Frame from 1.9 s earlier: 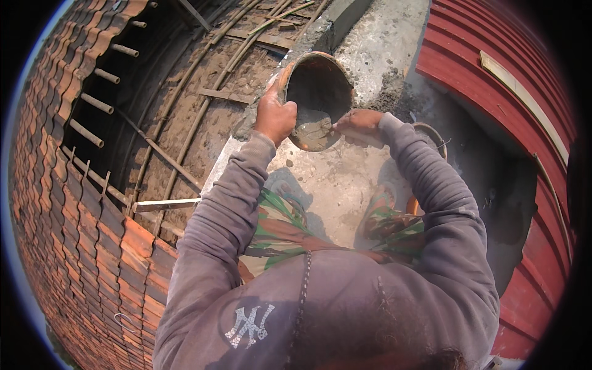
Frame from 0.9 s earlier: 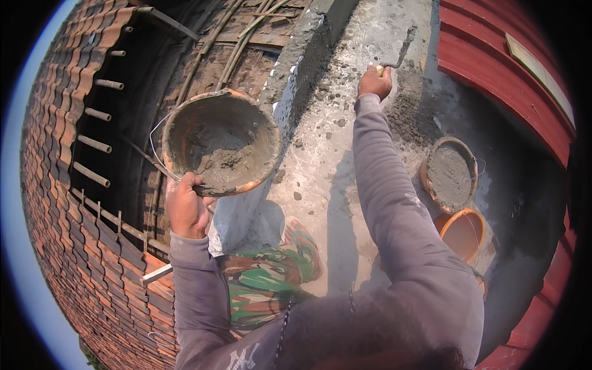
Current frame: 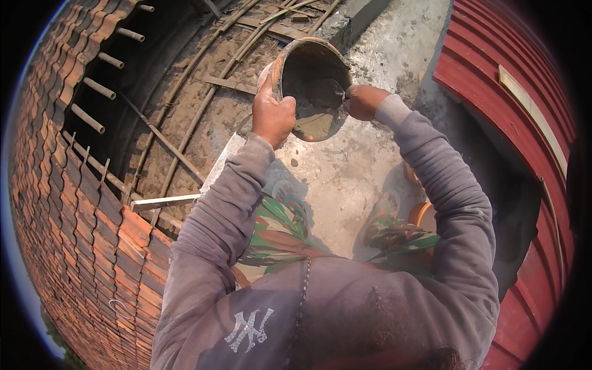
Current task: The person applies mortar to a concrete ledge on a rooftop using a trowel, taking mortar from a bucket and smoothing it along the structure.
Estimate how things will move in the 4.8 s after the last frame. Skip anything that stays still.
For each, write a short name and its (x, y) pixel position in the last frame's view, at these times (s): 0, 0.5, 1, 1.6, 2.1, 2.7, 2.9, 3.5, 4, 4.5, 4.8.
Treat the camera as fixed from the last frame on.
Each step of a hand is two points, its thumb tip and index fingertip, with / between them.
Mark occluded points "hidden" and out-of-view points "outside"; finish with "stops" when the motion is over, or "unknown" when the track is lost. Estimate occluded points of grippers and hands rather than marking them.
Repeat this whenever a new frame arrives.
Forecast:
mortar-coated orange bucket: (310, 90) (297, 84) (248, 83) (279, 80) (309, 85) (336, 97) (317, 90) (231, 68) (221, 73) (301, 73) (328, 93)
wooden-handled trowel: (335, 96) (329, 100) (404, 50) (344, 81) (344, 77) (338, 131) (323, 119) (403, 80) (293, 92) (331, 65) (341, 116)
left hand: (289, 101)/(285, 71) (273, 96)/(269, 75) (228, 102)/(222, 89) (259, 94)/(253, 75) (282, 98)/(283, 68) (299, 103)/(304, 78) (288, 98)/(287, 76) (219, 90)/(203, 73) (210, 91)/(197, 79) (270, 88)/(264, 58) (295, 97)/(298, 68)
right hand: (348, 107)/(354, 109) (347, 111)/(339, 121) (388, 50)/(395, 52) (353, 102)/(354, 89) (353, 99)/(356, 91) (345, 132)/(347, 145) (334, 129)/(332, 142) (405, 85)/(393, 82) (289, 116)/(299, 108) (342, 81)/(349, 78) (349, 117)/(360, 127)

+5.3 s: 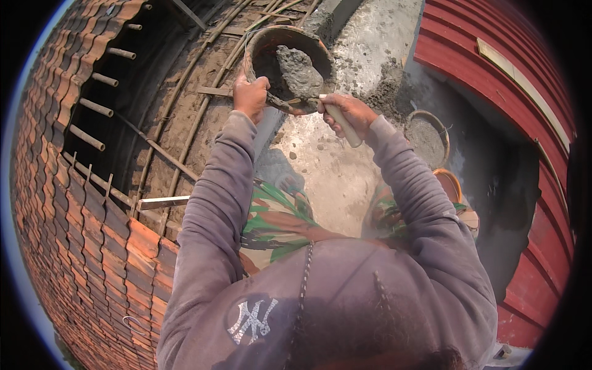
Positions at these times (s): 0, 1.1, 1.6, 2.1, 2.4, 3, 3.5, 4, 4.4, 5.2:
mortar-coated orange bucket: (290, 69) (227, 60) (318, 57) (331, 68) (344, 70) (365, 71) (370, 91) (357, 109) (359, 126) (370, 120)
wooden-handled trowel: (315, 91) (295, 99) (341, 56) (367, 78) (361, 109) (369, 74) (373, 105) (365, 134) (371, 141) (379, 134)
left hand: (267, 82)/(261, 66) (217, 80)/(203, 68) (288, 76)/(279, 42) (306, 83)/(299, 51) (311, 83)/(306, 57) (332, 97)/(334, 70) (334, 107)/(336, 76) (329, 122)/(324, 111) (332, 133)/(331, 124) (351, 133)/(338, 113)
right hand: (325, 99)/(323, 112) (294, 120)/(297, 119) (341, 73)/(345, 72) (366, 85)/(377, 88) (368, 104)/(368, 120) (363, 97)/(368, 93) (374, 131)/(376, 121) (400, 117)/(398, 121) (450, 193)/(446, 189) (441, 187)/(436, 192)

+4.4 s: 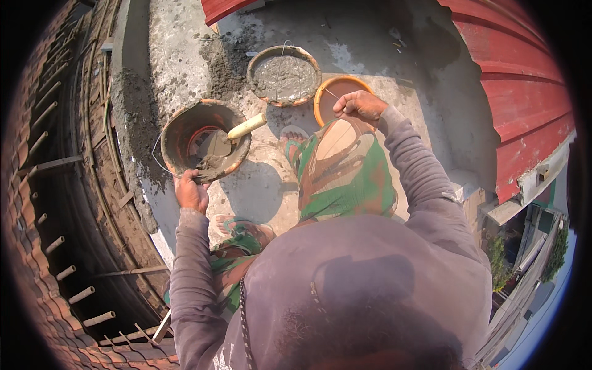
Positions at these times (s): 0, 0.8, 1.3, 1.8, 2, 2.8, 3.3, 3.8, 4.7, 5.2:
mortar-coated orange bucket: (206, 140) (210, 125) (196, 115) (166, 149) (158, 155) (153, 153) (162, 155) (165, 148) (167, 149) (163, 151)
wooden-handled trowel: (228, 138) (228, 125) (227, 109) (191, 150) (176, 152) (172, 148) (198, 144) (190, 159) (182, 152) (186, 147)
left hand: (193, 173)/(187, 166) (206, 154)/(186, 147) (195, 142)/(173, 135) (162, 178)/(138, 163) (158, 183)/(133, 170) (148, 187)/(128, 169) (155, 190)/(131, 169) (160, 184)/(141, 164) (160, 178)/(138, 159) (159, 177)/(139, 158)
right hand: (338, 103)/(331, 103) (335, 96)/(335, 105) (188, 107)/(194, 115) (210, 148)/(206, 129) (199, 153)/(191, 129) (193, 155)/(192, 143) (197, 137)/(212, 140) (193, 153)/(204, 154) (201, 154)/(196, 145) (203, 150)/(207, 139)

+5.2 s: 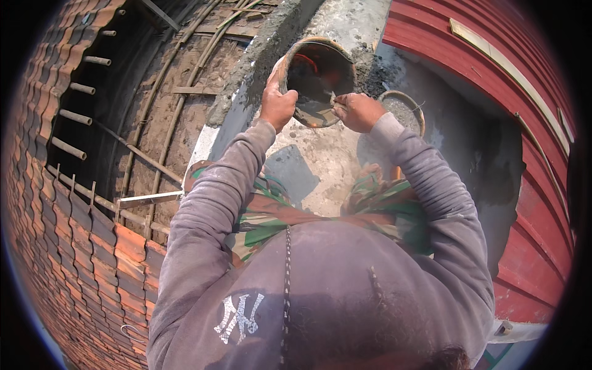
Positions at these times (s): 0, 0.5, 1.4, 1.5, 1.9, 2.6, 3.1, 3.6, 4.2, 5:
mortar-coated orange bucket: (315, 81) (326, 90) (319, 90) (320, 91) (322, 91) (318, 89) (317, 91) (315, 92) (286, 78) (178, 74)
wooden-handled trowel: (328, 97) (343, 104) (337, 106) (336, 106) (339, 100) (346, 89) (326, 103) (348, 92) (320, 89) (366, 17)
left hand: (294, 92)/(291, 66) (303, 97)/(300, 69) (296, 95)/(295, 68) (297, 96)/(296, 69) (300, 95)/(298, 69) (297, 96)/(295, 67) (294, 96)/(291, 68) (293, 97)/(294, 70) (267, 82)/(257, 62) (170, 90)/(154, 88)
right hand: (340, 111)/(344, 108) (354, 111)/(357, 108) (342, 114)/(345, 108) (341, 113)/(344, 106) (349, 107)/(353, 106) (353, 98)/(356, 99) (334, 114)/(340, 110) (352, 100)/(358, 98) (329, 101)/(333, 114) (341, 28)/(350, 28)

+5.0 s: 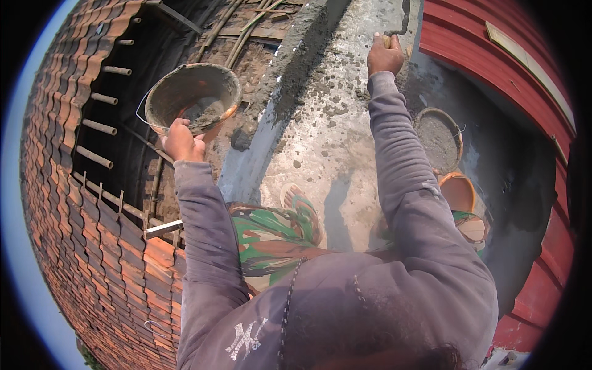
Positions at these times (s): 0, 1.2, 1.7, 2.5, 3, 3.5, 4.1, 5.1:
mortar-coated orange bucket: (193, 102) (284, 92) (212, 96) (248, 80) (297, 93) (240, 80) (207, 82) (301, 82)
wooden-handled trowel: (401, 25) (316, 120) (387, 46) (308, 64) (313, 122) (338, 92) (288, 122) (318, 116)
left hand: (186, 122)/(169, 117) (259, 101)/(249, 78) (199, 117)/(185, 103) (229, 101)/(216, 76) (265, 103)/(259, 73) (225, 98)/(208, 80) (198, 100)/(174, 89) (268, 97)/(259, 70)
right hand: (373, 38)/(383, 37) (329, 120)/(327, 135) (386, 50)/(375, 52) (327, 84)/(333, 78) (324, 117)/(323, 131) (351, 94)/(335, 98) (284, 144)/(293, 137) (327, 119)/(321, 130)

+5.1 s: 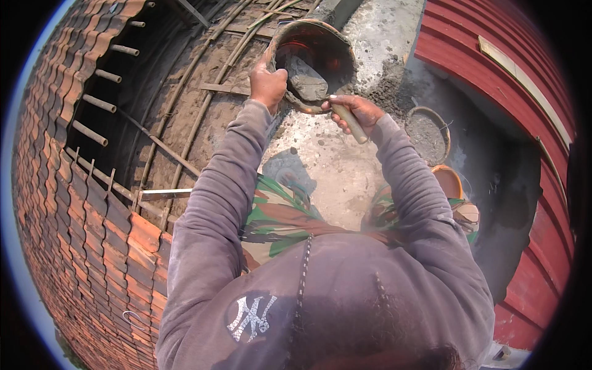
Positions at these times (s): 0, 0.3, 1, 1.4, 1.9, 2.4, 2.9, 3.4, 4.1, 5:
mortar-coated orange bucket: (311, 65) (248, 58) (225, 58) (289, 42) (314, 54) (207, 66) (214, 60) (305, 53) (332, 61) (328, 64)
wooden-handled trowel: (323, 95) (351, 68) (318, 78) (322, 33) (319, 79) (314, 48) (307, 47) (337, 51) (348, 59) (330, 90)
left hand: (281, 74)/(275, 51) (230, 71)/(216, 59) (217, 69)/(199, 52) (267, 59)/(255, 33) (283, 66)/(279, 37) (206, 76)/(186, 73) (208, 72)/(190, 65) (275, 64)/(269, 40) (295, 75)/(292, 47) (292, 79)/(290, 43)
right hand: (331, 98)/(324, 109) (355, 73)/(341, 76) (304, 104)/(313, 96) (330, 49)/(335, 47) (325, 76)/(321, 90) (314, 55)/(308, 55) (302, 51)/(302, 55) (346, 73)/(348, 57) (361, 88)/(357, 73) (343, 92)/(329, 101)

